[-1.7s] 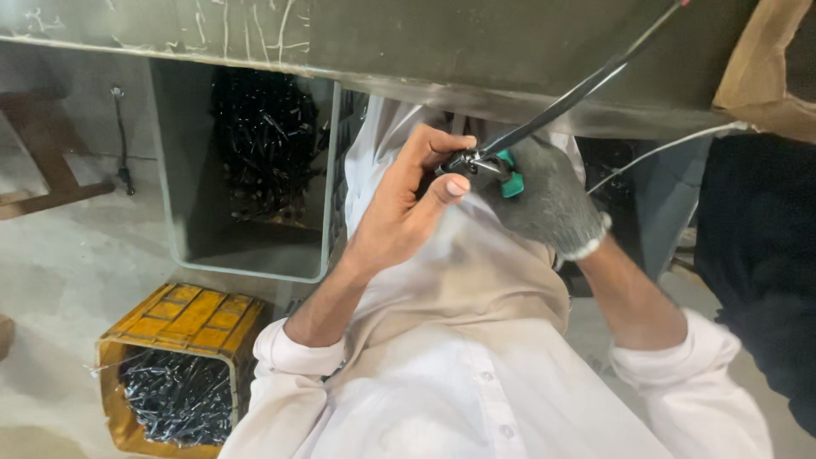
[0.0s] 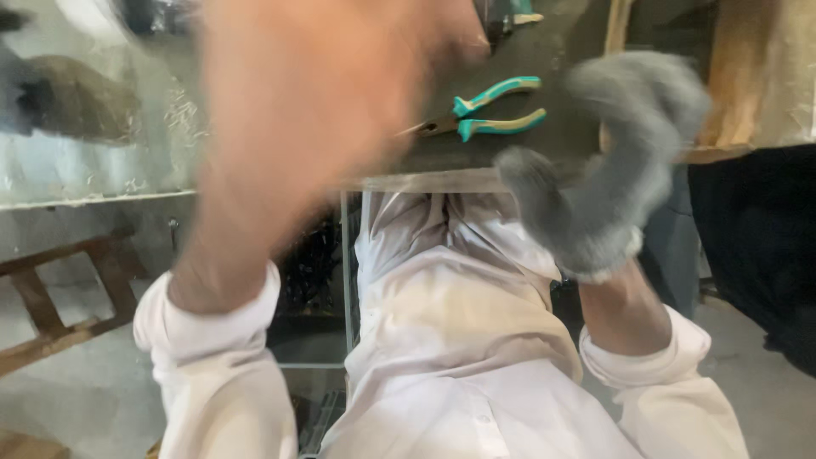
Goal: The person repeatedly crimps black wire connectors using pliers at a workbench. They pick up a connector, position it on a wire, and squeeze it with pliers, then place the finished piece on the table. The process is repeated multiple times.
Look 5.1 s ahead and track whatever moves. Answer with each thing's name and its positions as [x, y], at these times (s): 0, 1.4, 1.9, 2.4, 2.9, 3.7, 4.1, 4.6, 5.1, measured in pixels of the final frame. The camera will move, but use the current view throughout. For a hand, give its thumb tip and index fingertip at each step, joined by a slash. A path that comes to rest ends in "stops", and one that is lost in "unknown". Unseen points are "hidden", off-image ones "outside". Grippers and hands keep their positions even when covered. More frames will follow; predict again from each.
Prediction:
teal-handled needle-nose pliers: [469, 117] [469, 117] [469, 117] [469, 117] [469, 117] [468, 240] [466, 255] [463, 253] [447, 242]
black cable with connector: hidden [512, 185] [551, 210] [503, 189] [439, 158] [501, 177] [457, 173] [451, 173] [448, 163]
right hand: [479, 167]/[545, 92] [468, 230]/[464, 218] [450, 268]/[461, 245] [455, 252]/[469, 234] [477, 189]/[501, 143] [461, 242]/[453, 225] [448, 272]/[463, 247] [447, 264]/[460, 241] [435, 256]/[448, 232]

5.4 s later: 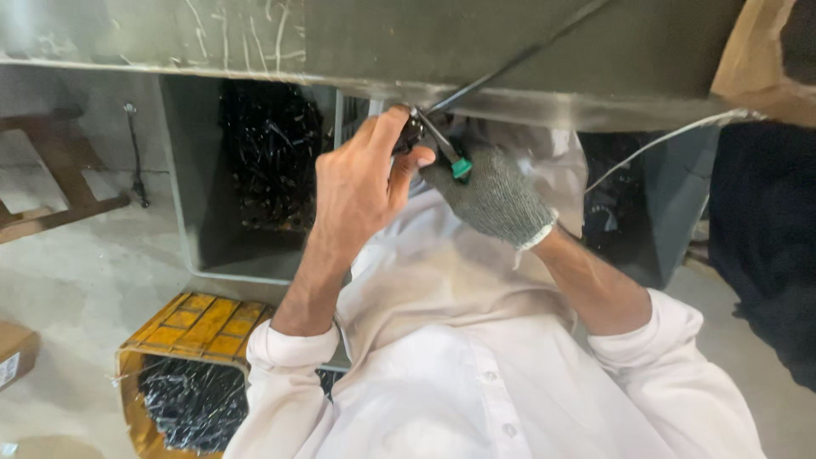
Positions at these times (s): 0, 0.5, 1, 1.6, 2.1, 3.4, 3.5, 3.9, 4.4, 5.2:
teal-handled needle-nose pliers: [458, 163] [556, 19] [555, 12] [555, 12] [555, 12] [555, 12] [555, 12] [555, 12] [555, 12] [498, 181]
black cable with connector: hidden hidden hidden [457, 182] [483, 70] [596, 139] [612, 168] [623, 165] [585, 116] [557, 99]
left hand: [432, 153]/[405, 112] [285, 153]/[217, 139] outside [386, 175]/[354, 149] [332, 98]/[360, 38] [494, 187]/[491, 147] [490, 196]/[483, 153] [489, 198]/[495, 167] [493, 189]/[498, 157] [472, 194]/[453, 148]
right hand: [425, 172]/[440, 143] [493, 67]/outside [560, 33]/outside [482, 195]/[482, 173] [521, 128]/[499, 125] [587, 141]/[555, 145] [527, 174]/[534, 153] [490, 195]/[514, 167] [492, 182]/[517, 153] [468, 192]/[482, 146]

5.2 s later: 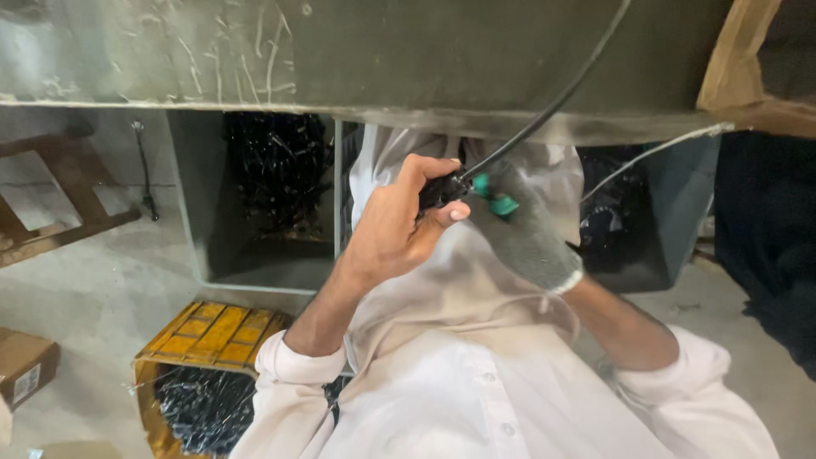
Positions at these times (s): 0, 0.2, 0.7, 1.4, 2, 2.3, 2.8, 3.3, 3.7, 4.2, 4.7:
teal-handled needle-nose pliers: [492, 195] [487, 178] [491, 200] [476, 183] [482, 186] [517, 73] [526, 33] stops
black cable with connector: [546, 116] [553, 126] [507, 111] [543, 106] [494, 84] hidden hidden hidden hidden hidden hidden
black cable with connector: hidden hidden hidden hidden hidden hidden hidden hidden [443, 145] [458, 183] [577, 152]
left hand: [465, 209]/[445, 165] [462, 219]/[445, 178] [458, 196]/[435, 159] [453, 176]/[432, 139] [449, 185]/[422, 152] [283, 169]/[228, 164] unknown
right hand: [464, 205]/[476, 160] [488, 189]/[484, 165] [476, 211]/[490, 181] [451, 186]/[463, 154] [455, 207]/[470, 161] [469, 117]/[506, 46] [484, 71]/outside [576, 104]/[665, 14] [502, 169]/[505, 136] [477, 195]/[478, 170] [475, 192]/[483, 169]

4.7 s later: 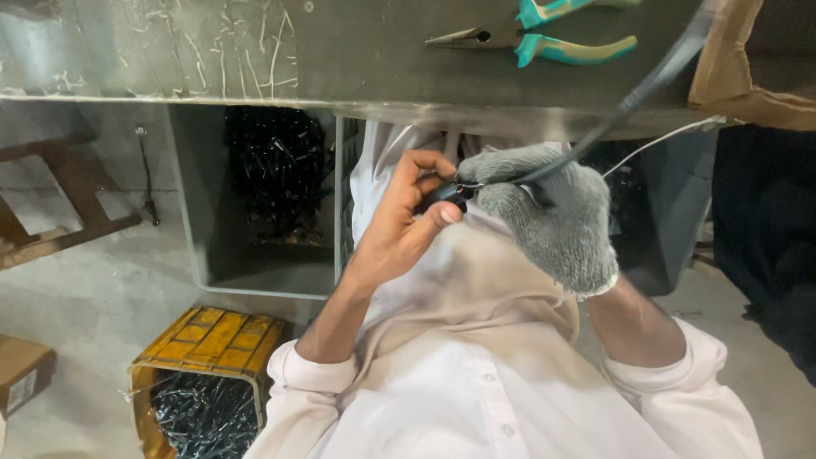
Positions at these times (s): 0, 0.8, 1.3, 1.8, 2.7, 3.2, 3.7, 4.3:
teal-handled needle-nose pliers: [529, 36] [529, 36] [529, 36] [548, 169] [496, 191] [490, 202] [486, 197] [485, 180]
black cable with connector: [580, 148] [564, 124] [512, 76] [537, 128] [514, 119] [502, 117] [488, 106] [488, 106]
left hand: [458, 211]/[452, 180] [470, 202]/[479, 177] [444, 152]/[434, 112] [469, 220]/[453, 178] [460, 204]/[439, 168] [456, 188]/[432, 155] [446, 176]/[428, 149] [443, 182]/[431, 155]
right hand: [478, 188]/[486, 165] [486, 194]/[501, 165] [493, 169]/[539, 113] [498, 165]/[488, 169] [474, 210]/[479, 172] [468, 216]/[485, 192] [464, 209]/[484, 185] [468, 189]/[479, 159]

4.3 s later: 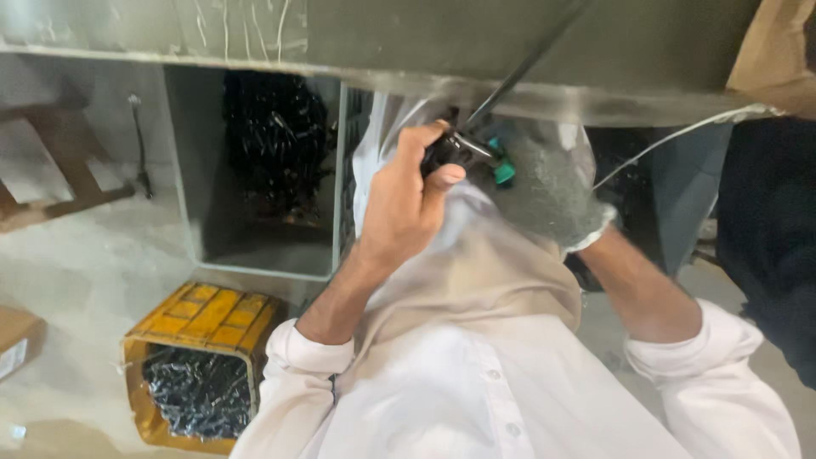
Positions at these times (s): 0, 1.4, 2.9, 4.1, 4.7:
teal-handled needle-nose pliers: [498, 163] outside stops
black cable with connector: hidden hidden [458, 185] [631, 132] [581, 102]
right hand: [480, 173]/[494, 140] [582, 17]/outside [475, 213]/[477, 172] [485, 198]/[511, 171] [504, 155]/[538, 137]

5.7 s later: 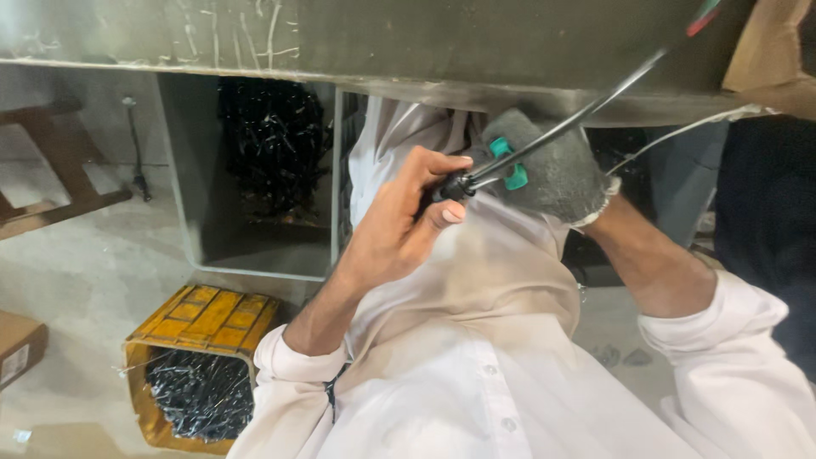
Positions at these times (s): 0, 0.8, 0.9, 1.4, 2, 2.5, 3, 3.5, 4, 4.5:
teal-handled needle-nose pliers: [509, 164] [501, 186] [499, 187] [476, 168] [489, 170] [569, 1] outside [567, 9] stops
black cable with connector: [574, 120] [520, 92] [519, 89] [515, 80] [521, 75] hidden hidden hidden hidden hidden
black cable with connector: hidden hidden hidden hidden hidden hidden hidden [448, 130] [472, 179] [577, 102]
left hand: [463, 207]/[456, 166] [465, 176]/[445, 131] [460, 164]/[446, 124] [458, 160]/[433, 108] [467, 159]/[437, 115] [289, 145]/[213, 125] outside [417, 150]/[385, 111] [402, 179]/[395, 167] [461, 196]/[461, 166]
right hand: [486, 167]/[492, 142] [474, 198]/[494, 161] [472, 195]/[492, 167] [447, 177]/[459, 137] [462, 175]/[473, 137] [509, 57]/outside [519, 33]/outside [507, 164]/[509, 140] [468, 208]/[475, 156] [513, 149]/[502, 142]

